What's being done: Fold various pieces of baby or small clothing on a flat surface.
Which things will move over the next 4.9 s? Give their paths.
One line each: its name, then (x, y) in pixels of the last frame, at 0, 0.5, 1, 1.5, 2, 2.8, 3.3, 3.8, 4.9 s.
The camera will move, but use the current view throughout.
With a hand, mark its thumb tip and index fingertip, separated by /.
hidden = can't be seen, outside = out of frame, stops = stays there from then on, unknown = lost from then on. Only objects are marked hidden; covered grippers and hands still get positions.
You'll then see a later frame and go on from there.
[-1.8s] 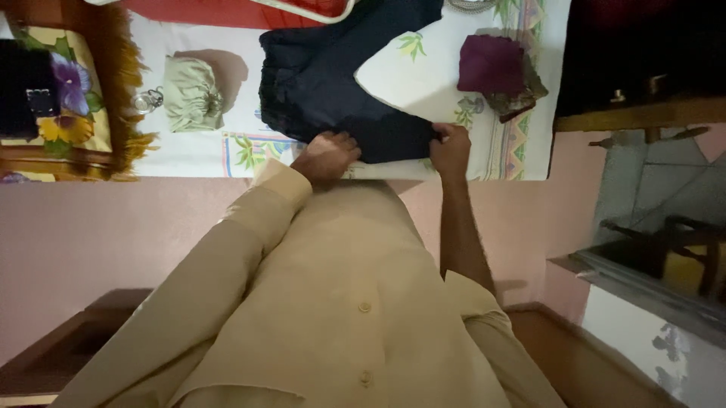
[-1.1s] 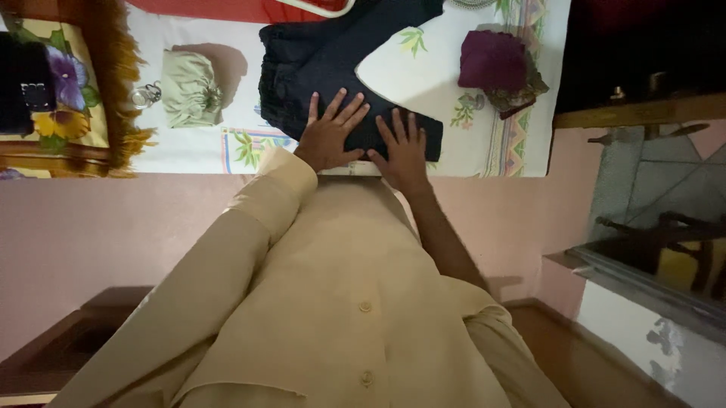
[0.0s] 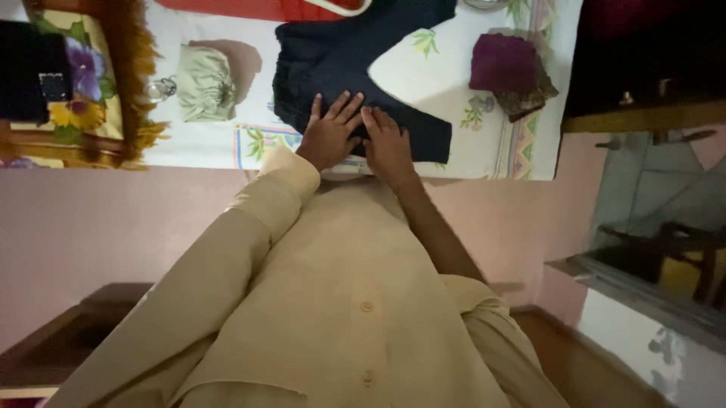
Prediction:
small dark navy pants: (349, 82) (349, 82) (349, 82) (349, 82) (349, 82) (349, 82) (389, 61) (404, 65) (399, 62)
left hand: (360, 142)/(365, 109) (350, 141)/(353, 98) (350, 147)/(347, 101) (341, 147)/(338, 101) (370, 131)/(374, 96) (389, 127)/(393, 89) (393, 126)/(388, 118) (388, 125)/(386, 118) (357, 117)/(359, 110)
right hand: (365, 142)/(367, 109) (371, 146)/(367, 108) (364, 152)/(365, 115) (370, 158)/(393, 128) (404, 140)/(410, 108) (422, 129)/(432, 79) (404, 129)/(404, 114) (403, 128)/(406, 113) (406, 132)/(409, 124)

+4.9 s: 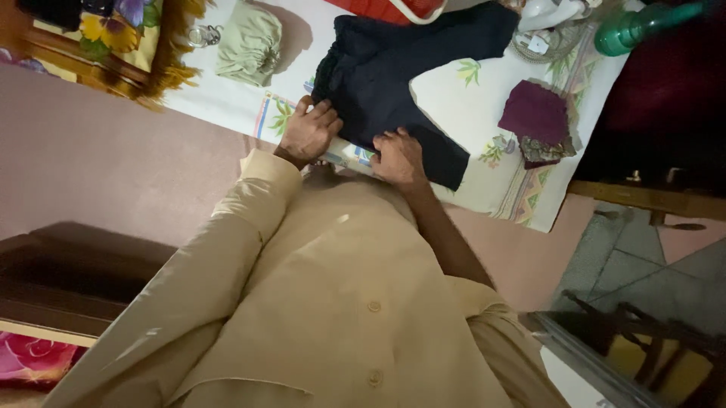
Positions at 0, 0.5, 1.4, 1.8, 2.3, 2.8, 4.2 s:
small dark navy pants: (386, 88) (380, 88) (375, 93) (373, 91) (376, 93) (383, 94) (373, 97)
left hand: (332, 131)/(336, 124) (367, 137)/(380, 118) (380, 164)/(396, 111) (380, 153)/(389, 108) (378, 168)/(391, 108) (380, 154)/(387, 108) (362, 77)/(347, 37)
right hand: (377, 157)/(382, 150) (397, 138)/(400, 122) (443, 158)/(452, 153) (446, 168)/(454, 169) (446, 179)/(448, 168) (377, 152)/(381, 125) (362, 143)/(380, 93)

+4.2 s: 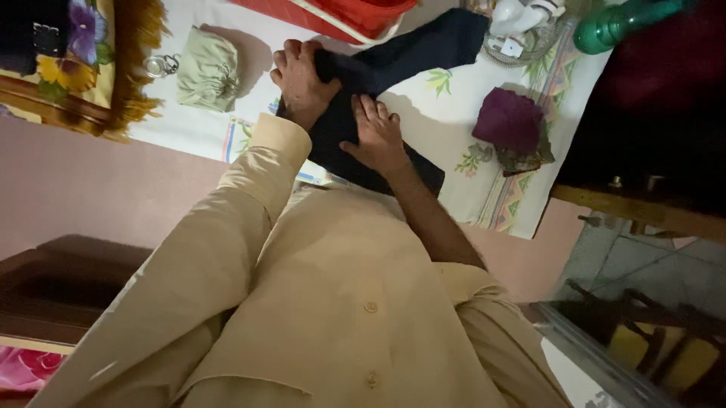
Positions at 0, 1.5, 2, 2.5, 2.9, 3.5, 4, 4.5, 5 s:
small dark navy pants: (349, 102) (362, 128) (355, 137) (347, 144) (351, 144) (347, 146) (356, 141) (361, 135) (361, 126)
left hand: (335, 82)/(317, 44) (321, 144)/(323, 115) (316, 145)/(321, 137) (307, 157)/(315, 150) (307, 159)/(317, 154) (303, 155)/(305, 155) (355, 172)/(362, 146) (365, 168)/(366, 142) (368, 171)/(369, 164)
right hand: (342, 149)/(356, 97) (449, 125)/(433, 119) (438, 151)/(437, 142) (428, 186)/(441, 177) (430, 181)/(433, 175) (417, 181)/(424, 174) (430, 172)/(441, 169) (429, 168)/(429, 165) (393, 169)/(396, 138)

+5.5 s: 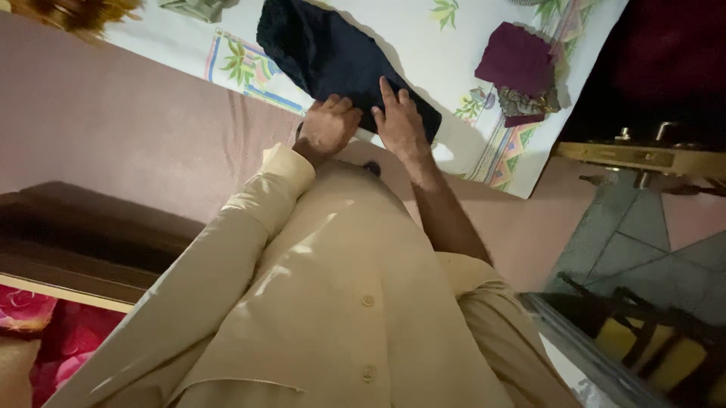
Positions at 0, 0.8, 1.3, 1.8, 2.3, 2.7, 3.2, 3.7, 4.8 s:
small dark navy pants: (346, 70) (347, 72) (348, 71) (345, 71) (348, 73) (348, 76) (348, 74) (349, 75) (355, 84)
left hand: (354, 124)/(357, 114) (346, 121)/(341, 115) (340, 119)/(341, 113) (337, 119)/(338, 111) (332, 130)/(341, 110) (333, 129)/(340, 116) (334, 130)/(340, 117) (324, 101)/(310, 91) (331, 87)/(341, 75)
right hand: (373, 112)/(385, 76) (378, 108)/(386, 72) (373, 112)/(386, 71) (371, 112)/(385, 71) (370, 110)/(388, 70) (370, 109)/(389, 70) (357, 115)/(389, 70) (357, 120)/(389, 74) (360, 127)/(383, 74)

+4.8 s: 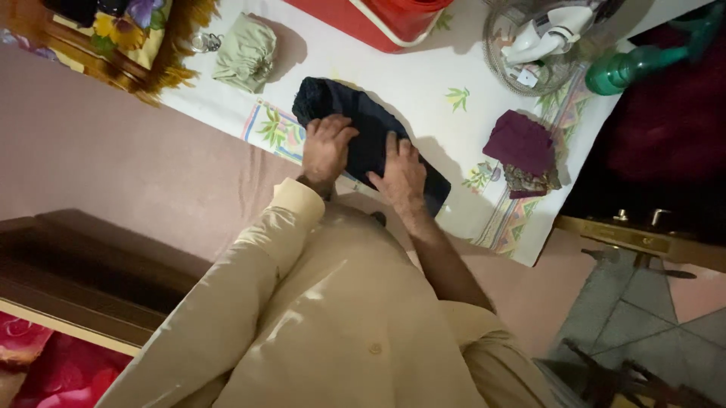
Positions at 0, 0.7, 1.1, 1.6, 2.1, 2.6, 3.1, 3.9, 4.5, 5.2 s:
small dark navy pants: (368, 138) (372, 145) (372, 145) (378, 151) (379, 156) (377, 158) (377, 158) (376, 154) (382, 149) (387, 148)
left hand: (345, 140)/(355, 130) (341, 139)/(340, 110) (357, 149)/(365, 125) (367, 162)/(372, 129) (371, 166)/(376, 132) (373, 169)/(373, 129) (383, 180)/(395, 132) (389, 191)/(397, 161) (392, 209)/(403, 188) (371, 182)/(373, 171)
right hand: (369, 176)/(394, 130) (367, 159)/(388, 128) (379, 154)/(391, 133) (397, 131)/(410, 118) (403, 129)/(408, 118) (398, 149)/(402, 128) (389, 196)/(403, 171) (437, 198)/(449, 193) (450, 193)/(450, 188) (454, 190)/(457, 177)

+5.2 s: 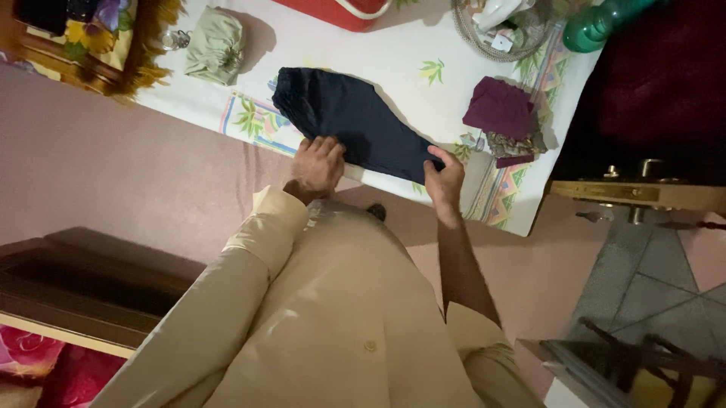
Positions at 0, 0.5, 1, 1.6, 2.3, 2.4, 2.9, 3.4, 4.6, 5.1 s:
left hand: (339, 160)/(340, 148) (324, 151)/(332, 141) (327, 159)/(331, 147) (330, 158)/(331, 149) (326, 159)/(333, 147) (325, 159)/(332, 147) (324, 159)/(329, 148) (331, 154)/(331, 146) (325, 160)/(326, 156) (324, 164)/(327, 157)
right hand: (427, 163)/(430, 149) (370, 146)/(361, 126) (358, 158)/(354, 124) (353, 154)/(354, 122) (354, 154)/(354, 123) (355, 153)/(354, 123) (357, 152)/(357, 123) (352, 158)/(356, 122) (356, 151)/(357, 119) (359, 153)/(360, 118)

